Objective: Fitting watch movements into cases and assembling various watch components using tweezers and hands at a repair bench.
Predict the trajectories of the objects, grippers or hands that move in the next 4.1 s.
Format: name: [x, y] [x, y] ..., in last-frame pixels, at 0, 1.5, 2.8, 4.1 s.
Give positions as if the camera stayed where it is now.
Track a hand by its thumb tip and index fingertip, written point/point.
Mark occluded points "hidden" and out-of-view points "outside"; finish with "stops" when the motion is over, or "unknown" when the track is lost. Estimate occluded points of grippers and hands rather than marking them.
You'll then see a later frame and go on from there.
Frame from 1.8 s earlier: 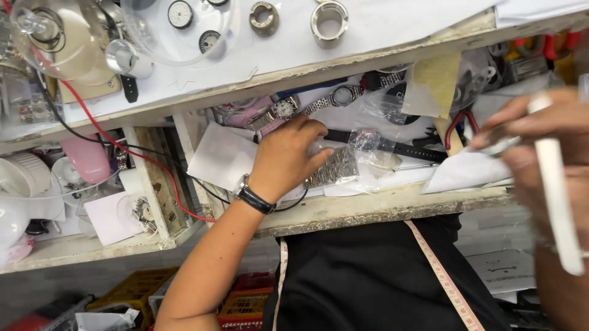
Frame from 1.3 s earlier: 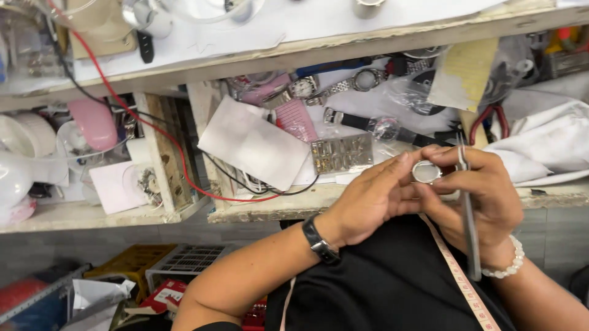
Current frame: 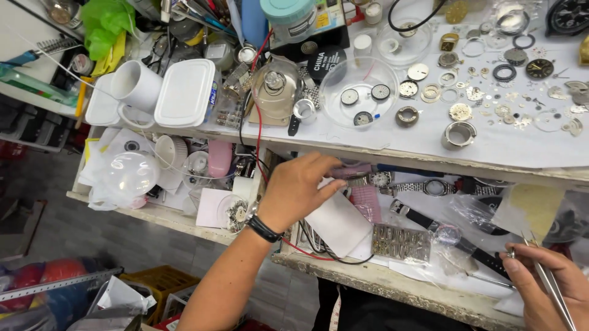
metal tweezers: [550, 287] outside outside [586, 285]
steel watch bezel ring: [509, 254] [583, 257] outside [553, 240]
clear plastic bag: [451, 241] [460, 235] outside [479, 221]
left hand: [343, 183]/[337, 166] [442, 234]/[442, 203] outside [464, 250]/[455, 246]
right hand: [507, 259]/[518, 247] outside outside [550, 243]/[572, 235]

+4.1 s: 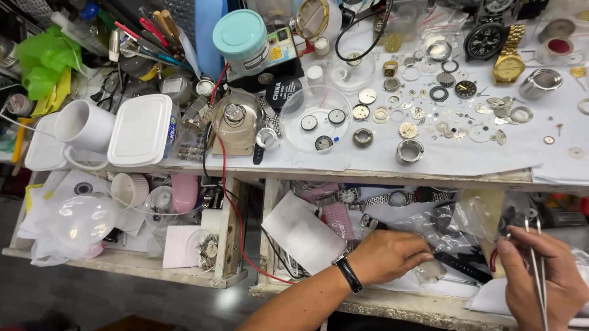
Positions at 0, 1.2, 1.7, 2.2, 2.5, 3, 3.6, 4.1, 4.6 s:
metal tweezers: [537, 274] hidden hidden hidden [552, 282] [555, 283] [583, 285] outside outside
steel watch bezel ring: [505, 235] hidden hidden [520, 245] [515, 244] [520, 242] [550, 240] outside outside
white paper sheet: [302, 232] [302, 232] [286, 237] [249, 195] [285, 228] [306, 220] stops
clear plastic bag: [442, 225] [432, 232] [432, 232] [432, 232] [432, 232] [432, 232] [440, 226] [393, 198] [393, 199]
left hand: [433, 256]/[425, 252] [383, 265]/[386, 269] [297, 237]/[301, 241] [263, 228]/[261, 238] [308, 237]/[314, 243] [366, 214]/[373, 205] [433, 249]/[431, 204] [393, 209]/[379, 188] [523, 313]/[533, 299]

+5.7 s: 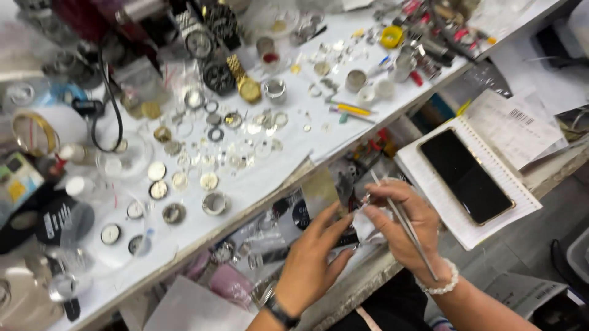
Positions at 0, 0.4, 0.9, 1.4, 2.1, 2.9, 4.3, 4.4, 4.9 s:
metal tweezers: [405, 225] [384, 212] [380, 246] [385, 235] [400, 241] [360, 259] [335, 266] [327, 270] [304, 289]
steel watch bezel ring: [364, 200] [357, 186] hidden hidden hidden [320, 246] hidden hidden hidden
steel watch case with link bracelet: hidden [422, 63] [422, 63] [427, 59] [427, 136] [321, 304] [296, 268] [289, 263] [272, 263]
left hand: [353, 251]/[350, 217] [331, 253]/[329, 232] [427, 53]/[428, 55] [416, 26]/[404, 42] [442, 147]/[437, 124] [329, 320]/[320, 294] [272, 247]/[292, 242] [268, 246]/[287, 240] [257, 249]/[276, 239]
right hand: [368, 207]/[371, 189] [353, 196]/[360, 180] [350, 239]/[354, 223] [355, 235]/[363, 217] [366, 221]/[367, 206] [321, 256]/[319, 233] [305, 267]/[292, 256] [297, 282]/[287, 255] [276, 280]/[274, 265]

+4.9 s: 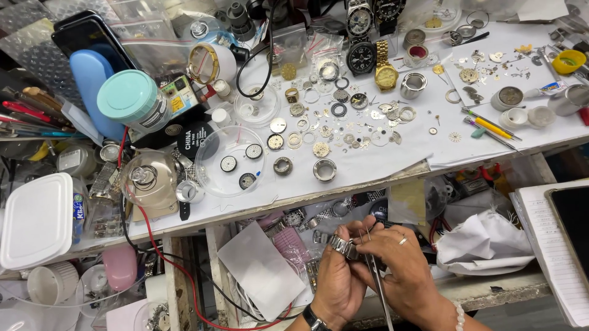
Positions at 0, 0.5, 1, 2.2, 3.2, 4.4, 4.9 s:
metal tweezers: [378, 283] [384, 282] [382, 272] [385, 271] [383, 263] hidden hidden
steel watch case with link bracelet: [347, 247] [345, 248] [351, 247] [350, 244] [352, 244] [346, 220] [326, 223]
left hand: [342, 229]/[361, 227] [343, 230]/[358, 220] [345, 229]/[361, 218] [350, 227]/[362, 215] [349, 228]/[361, 216] [334, 218]/[339, 211] [322, 227]/[327, 205]
right hand: [352, 264]/[356, 250] [352, 261]/[351, 242] [352, 258]/[360, 233] [357, 255]/[358, 235] [356, 251]/[361, 232] [357, 235]/[348, 221] unknown

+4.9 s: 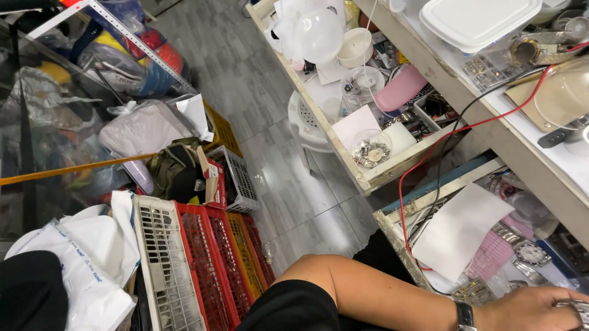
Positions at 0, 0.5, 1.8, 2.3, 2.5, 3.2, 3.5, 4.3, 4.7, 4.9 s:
steel watch case with link bracelet: [572, 311] outside outside outside outside outside outside outside outside outside
left hand: [575, 310]/outside outside outside outside outside outside outside outside outside outside

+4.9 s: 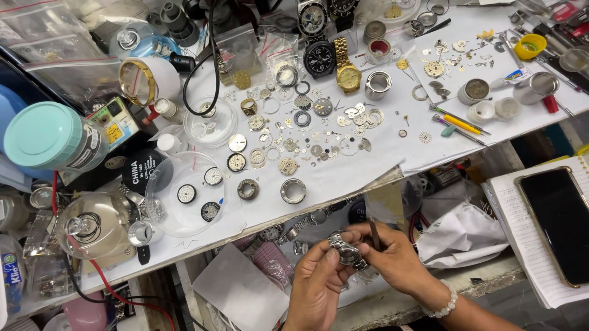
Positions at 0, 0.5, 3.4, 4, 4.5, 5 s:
metal tweezers: [375, 236] [399, 259] outside outside outside hidden
steel watch case with link bracelet: [348, 251] [368, 246] outside outside outside hidden
left hand: [336, 252]/[348, 242] [358, 249]/[366, 240] unknown
right hand: [357, 244]/[348, 233] [376, 265]/[370, 244] outside outside outside [468, 121]/[463, 122]

